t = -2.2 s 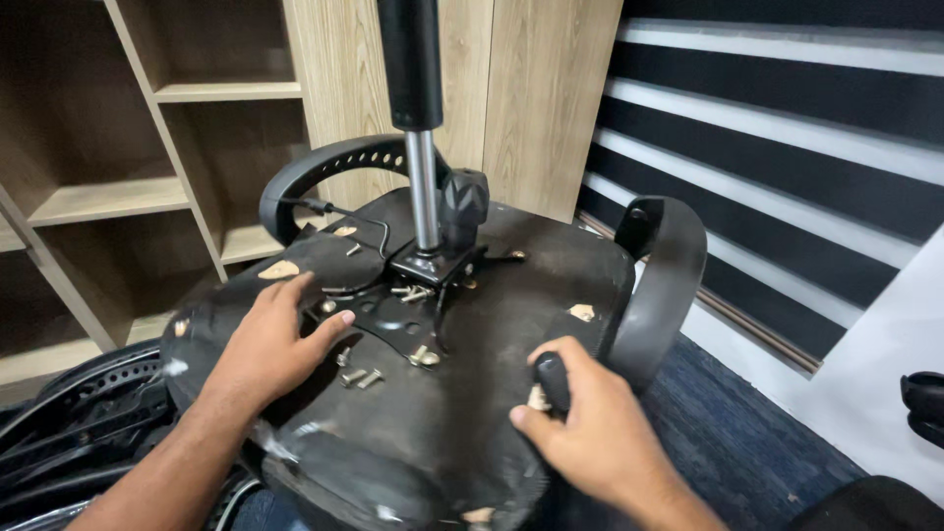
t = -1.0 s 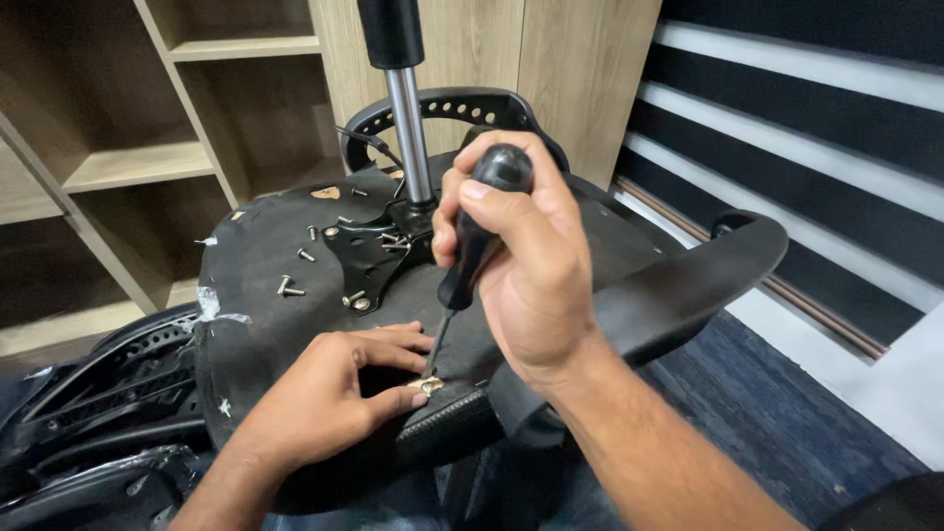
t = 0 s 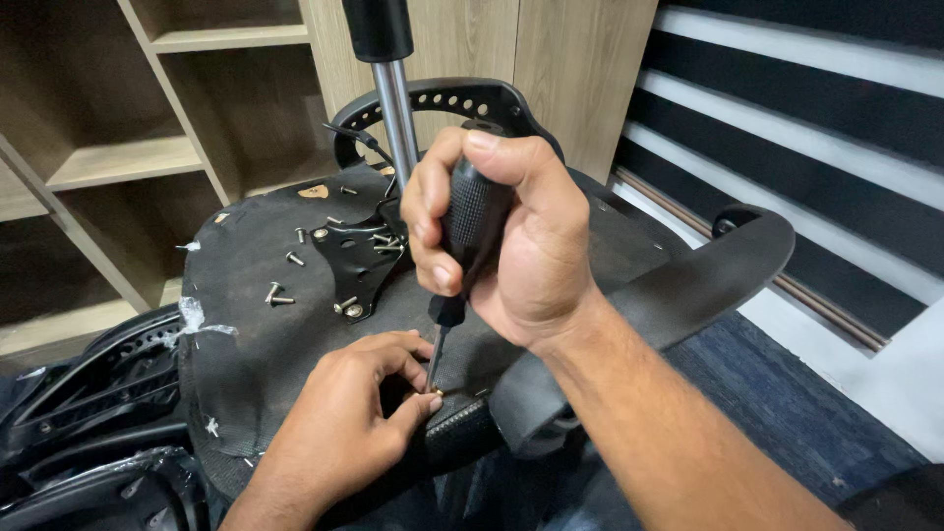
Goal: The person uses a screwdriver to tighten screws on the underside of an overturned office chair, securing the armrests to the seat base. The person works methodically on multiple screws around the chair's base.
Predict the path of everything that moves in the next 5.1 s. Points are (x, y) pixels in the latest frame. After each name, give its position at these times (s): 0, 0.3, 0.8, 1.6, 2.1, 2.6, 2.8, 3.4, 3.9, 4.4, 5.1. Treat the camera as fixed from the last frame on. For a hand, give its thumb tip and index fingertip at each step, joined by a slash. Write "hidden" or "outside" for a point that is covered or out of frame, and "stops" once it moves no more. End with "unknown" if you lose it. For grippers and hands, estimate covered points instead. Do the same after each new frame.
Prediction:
black-handled screwdriver: (459, 258) (435, 259) (445, 264) (414, 268) (398, 273) (395, 272) (401, 268) (384, 277) (392, 271) (398, 271) (402, 269)
left hand: (429, 405)/(414, 387) (462, 376)/(437, 323) (444, 374)/(424, 320) (437, 379)/(427, 316) (431, 379)/(426, 318) (429, 382)/(424, 320) (432, 382)/(425, 316) (433, 377)/(428, 314) (426, 375)/(425, 316) (430, 371)/(423, 315) (458, 391)/(418, 315)
right hand: (488, 137)/(443, 202) (441, 124)/(412, 168) (447, 158)/(418, 149) (400, 200)/(370, 140) (379, 232)/(348, 166) (370, 225)/(348, 157) (369, 220)/(361, 145) (348, 246)/(330, 153) (350, 230)/(338, 136) (347, 244)/(351, 155) (343, 246)/(364, 129)

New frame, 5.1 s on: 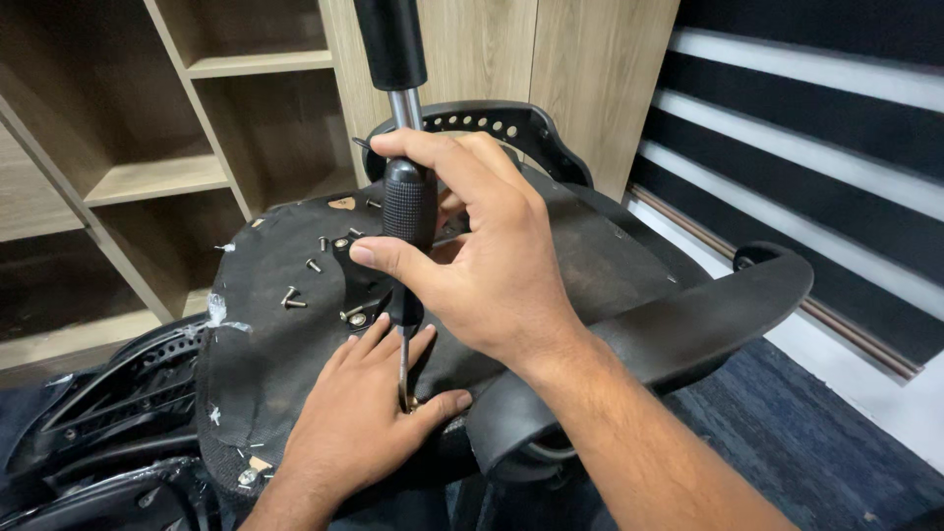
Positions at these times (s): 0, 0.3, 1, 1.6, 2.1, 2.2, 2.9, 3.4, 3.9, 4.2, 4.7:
left hand: (464, 400)/(427, 324) (457, 395)/(434, 318) (437, 386)/(436, 321) (441, 383)/(434, 318) (442, 382)/(434, 322) (439, 382)/(433, 322) (440, 381)/(434, 322) (439, 379)/(428, 327) (437, 377)/(426, 327) (436, 378)/(432, 324) (445, 385)/(432, 329)
right hand: (352, 255)/(373, 145) (349, 260)/(371, 148) (365, 243)/(385, 145) (384, 244)/(378, 138) (390, 254)/(365, 144) (366, 252)/(345, 137) (378, 247)/(358, 154) (366, 241)/(364, 139) (356, 254)/(363, 162) (371, 246)/(353, 133) (362, 245)/(377, 127)

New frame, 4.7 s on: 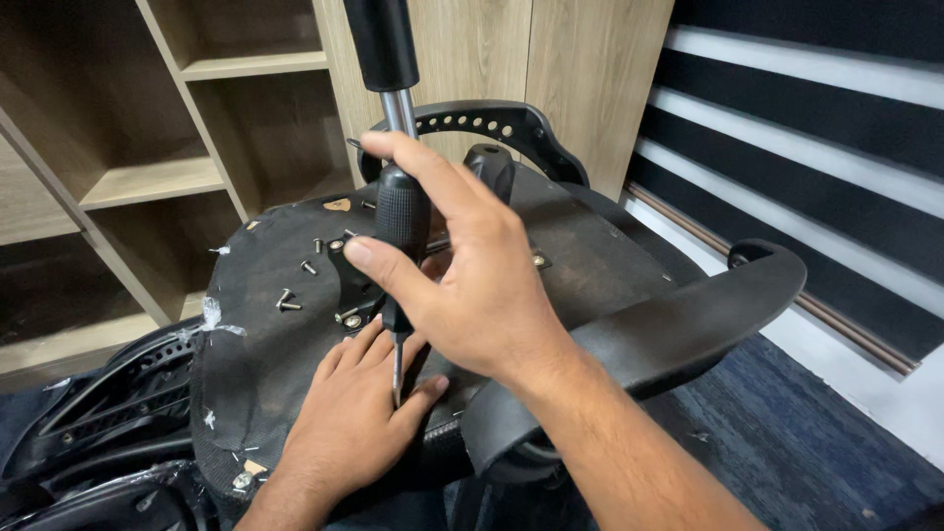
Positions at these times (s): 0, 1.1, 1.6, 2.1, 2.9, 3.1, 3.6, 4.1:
left hand: (438, 386)/(425, 330) (436, 377)/(417, 332) (436, 378)/(424, 326) (436, 383)/(423, 332) (436, 386)/(426, 332) (436, 388)/(426, 331) (456, 398)/(420, 337) (461, 416)/(430, 332)
right hand: (352, 248)/(365, 132) (357, 252)/(376, 166) (362, 255)/(379, 167) (374, 258)/(357, 162) (389, 250)/(370, 153) (369, 266)/(359, 155) (384, 243)/(387, 148) (379, 256)/(373, 155)

